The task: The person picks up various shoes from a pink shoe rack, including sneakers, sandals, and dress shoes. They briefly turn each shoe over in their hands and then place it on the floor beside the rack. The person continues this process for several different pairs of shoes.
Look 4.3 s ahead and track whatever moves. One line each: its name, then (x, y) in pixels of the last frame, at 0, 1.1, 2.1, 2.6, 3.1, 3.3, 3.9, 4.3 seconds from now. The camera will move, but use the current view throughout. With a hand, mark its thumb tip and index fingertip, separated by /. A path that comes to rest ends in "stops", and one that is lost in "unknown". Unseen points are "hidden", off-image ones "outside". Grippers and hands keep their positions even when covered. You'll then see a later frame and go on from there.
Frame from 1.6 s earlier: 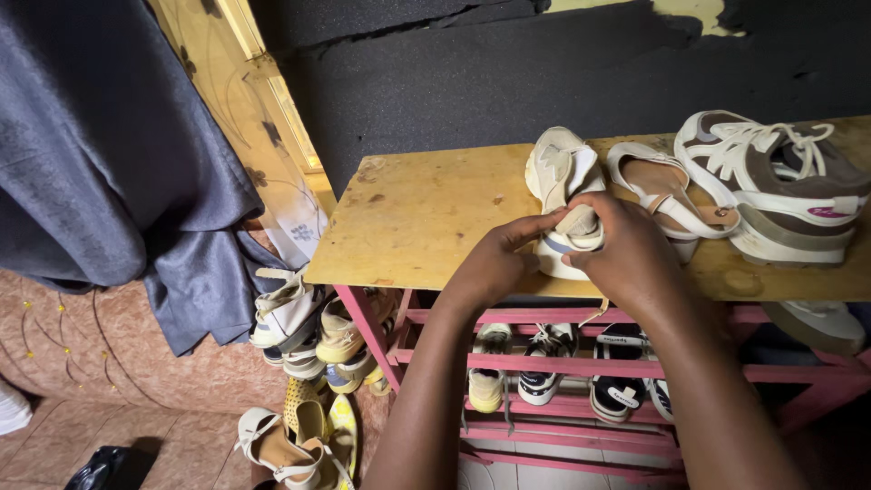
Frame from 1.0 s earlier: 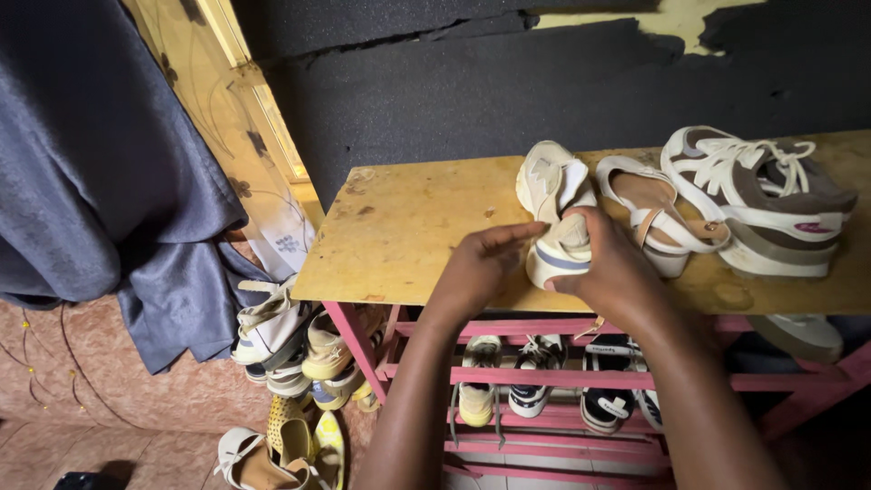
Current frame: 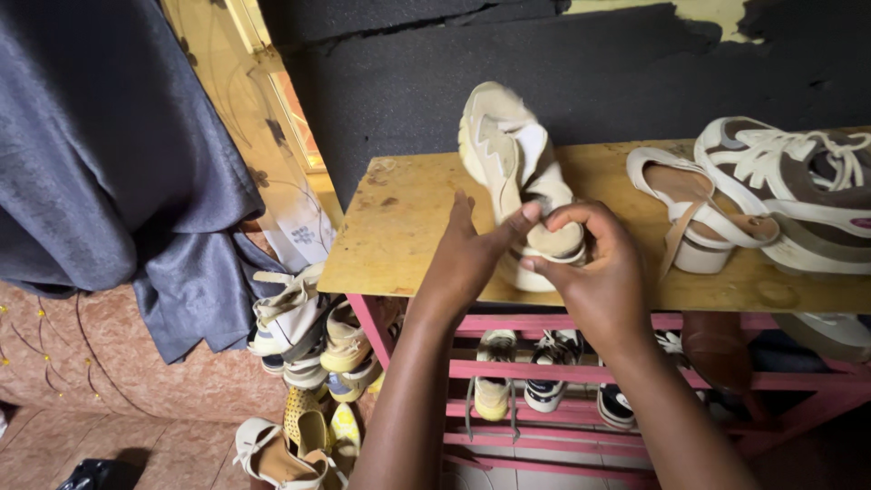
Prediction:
beige laceless chunky sneaker: (519, 177) (387, 173) (278, 231) (248, 269) (283, 278) (326, 275) (421, 309) (365, 311)
left hand: (537, 206)/(459, 190) (382, 228)/(361, 177) (254, 297)/(250, 225) (214, 328)/(221, 268) (264, 333)/(255, 275) (317, 339)/(289, 269) (429, 379)/(379, 308) (359, 354)/(321, 302)
right hand: (523, 262)/(552, 232) (428, 217)/(452, 185) (315, 284)/(329, 239) (296, 319)/(311, 270) (337, 336)/(351, 278) (389, 340)/(398, 273) (495, 366)/(496, 295) (430, 364)/(436, 308)

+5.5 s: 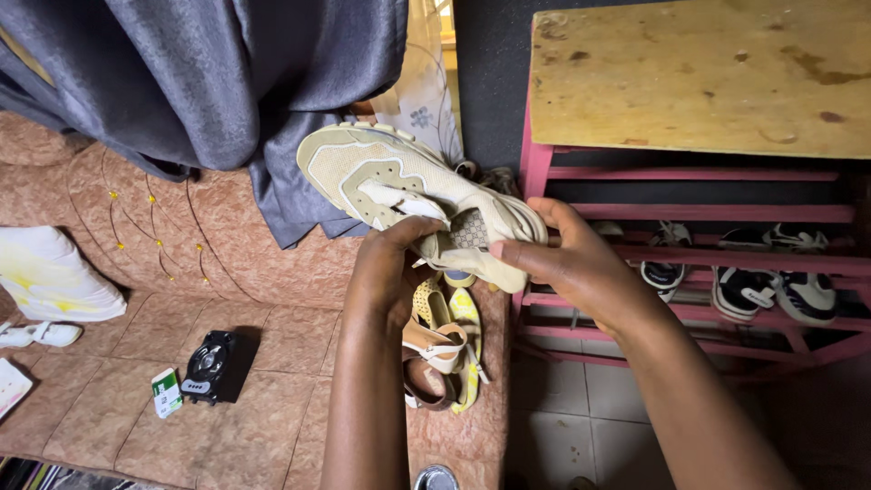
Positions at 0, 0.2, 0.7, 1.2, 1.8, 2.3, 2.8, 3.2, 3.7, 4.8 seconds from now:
beige laceless chunky sneaker: (419, 204) (407, 211) (382, 221) (361, 254) (374, 296) (397, 306) (415, 317) (411, 318) (411, 317) (415, 323)
left hand: (427, 224)/(434, 219) (416, 232)/(419, 227) (379, 231)/(389, 226) (353, 272)/(359, 270) (336, 291)/(338, 292) (313, 292)/(327, 299) (318, 304)/(323, 315) (329, 299)/(338, 307) (326, 296)/(337, 303) (408, 247)/(413, 250)
right hand: (502, 246)/(516, 210) (501, 255)/(508, 215) (449, 282)/(476, 229) (448, 300)/(470, 305) (440, 301)/(447, 306) (458, 297)/(462, 300) (465, 312)/(468, 312) (460, 319)/(465, 319) (454, 319)/(467, 315) (453, 246)/(447, 245)

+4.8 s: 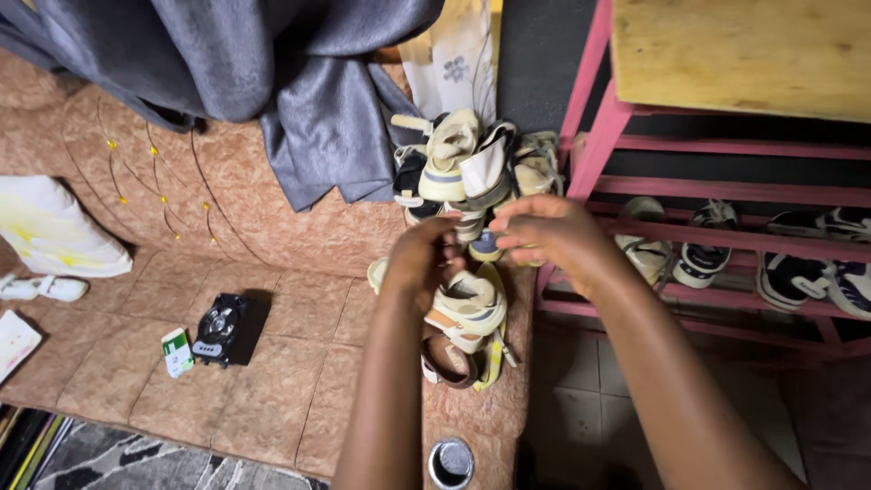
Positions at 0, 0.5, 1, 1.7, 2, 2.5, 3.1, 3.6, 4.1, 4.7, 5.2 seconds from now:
left hand: (451, 218)/(456, 221) (649, 143)/(652, 167) outside outside outside outside outside outside outside outside outside
right hand: (509, 219)/(498, 218) (791, 180)/(747, 173) outside outside outside outside outside outside outside outside outside

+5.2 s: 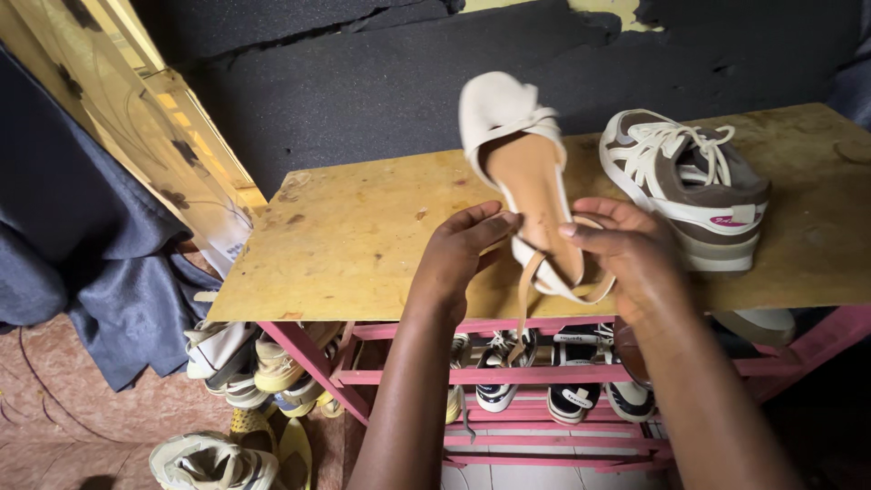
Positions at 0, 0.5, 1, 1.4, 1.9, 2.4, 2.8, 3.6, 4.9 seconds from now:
cream block-heel sandal with ankle strap: (525, 184) (458, 185) (426, 181) (425, 184) (377, 179) (385, 181) (383, 182) (365, 202) (293, 249)
left hand: (505, 217)/(506, 211) (480, 216)/(484, 217) (452, 218)/(453, 213) (452, 226)/(448, 220) (404, 211)/(401, 202) (405, 206)/(412, 205) (400, 204)/(413, 205) (383, 212)/(389, 227) (307, 291)/(313, 273)
right hand: (569, 231)/(576, 204) (546, 218)/(542, 199) (512, 250)/(508, 221) (513, 245)/(516, 233) (499, 250)/(518, 274) (496, 251)/(520, 197) (499, 250)/(499, 205) (474, 259)/(494, 223) (343, 331)/(383, 278)

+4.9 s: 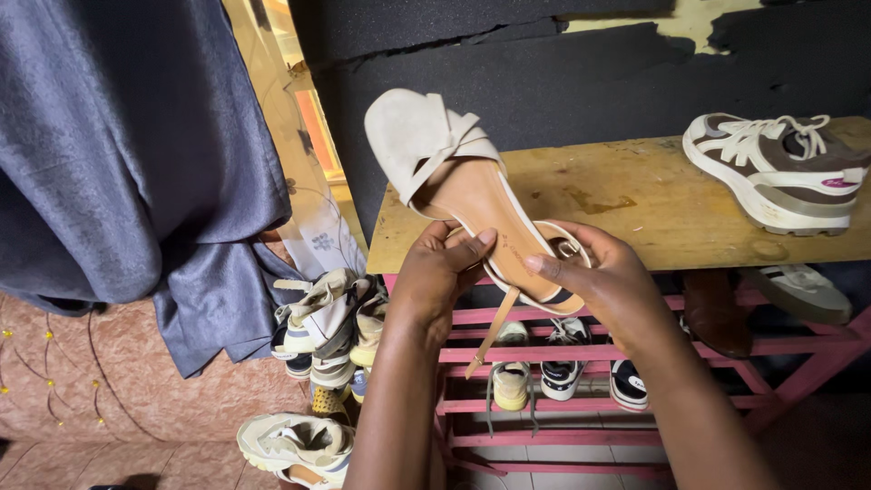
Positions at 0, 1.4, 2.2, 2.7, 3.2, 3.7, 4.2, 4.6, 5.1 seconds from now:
cream block-heel sandal with ankle strap: (471, 200) (563, 254) (568, 240) (482, 249) (416, 263) (394, 299) (363, 340) (331, 357) (325, 376)
left hand: (486, 234)/(483, 222) (448, 209)/(476, 215) (493, 260)/(502, 258) (421, 254)/(435, 278) (359, 264)/(361, 268) (368, 299)/(372, 277) (337, 341)/(346, 329) (310, 361)/(314, 346) (283, 373)/(293, 369)
right hand: (532, 259)/(538, 229) (646, 300)/(644, 259) (642, 292)/(650, 253) (548, 288)/(555, 252) (475, 312)/(477, 285) (453, 335)/(453, 331) (413, 349)/(419, 342) (376, 370)/(383, 369) (377, 374)/(383, 389)

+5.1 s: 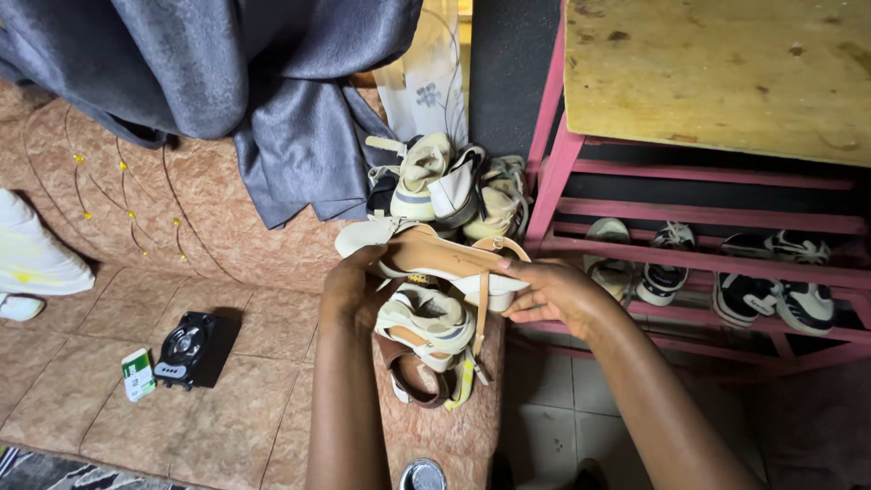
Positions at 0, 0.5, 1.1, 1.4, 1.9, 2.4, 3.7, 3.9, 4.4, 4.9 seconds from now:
cream block-heel sandal with ankle strap: (430, 259) (410, 281) (407, 292) (408, 289) (407, 289) (402, 293) (419, 289) (424, 278) (425, 276) (416, 280)
left hand: (377, 250)/(385, 246) (351, 265)/(363, 265) (345, 287)/(363, 290) (347, 287)/(353, 290) (347, 287)/(354, 287) (353, 287)/(359, 286) (352, 265)/(364, 264) (356, 261)/(369, 261) (350, 264)/(362, 263) (350, 268)/(360, 268)
right hand: (506, 263)/(498, 281) (469, 275)/(463, 287) (455, 288)/(453, 296) (454, 291)/(455, 293) (452, 290)/(454, 296) (437, 293)/(440, 307) (450, 283)/(456, 288) (443, 297)/(454, 284) (448, 306)/(464, 293) (438, 313)/(455, 290)

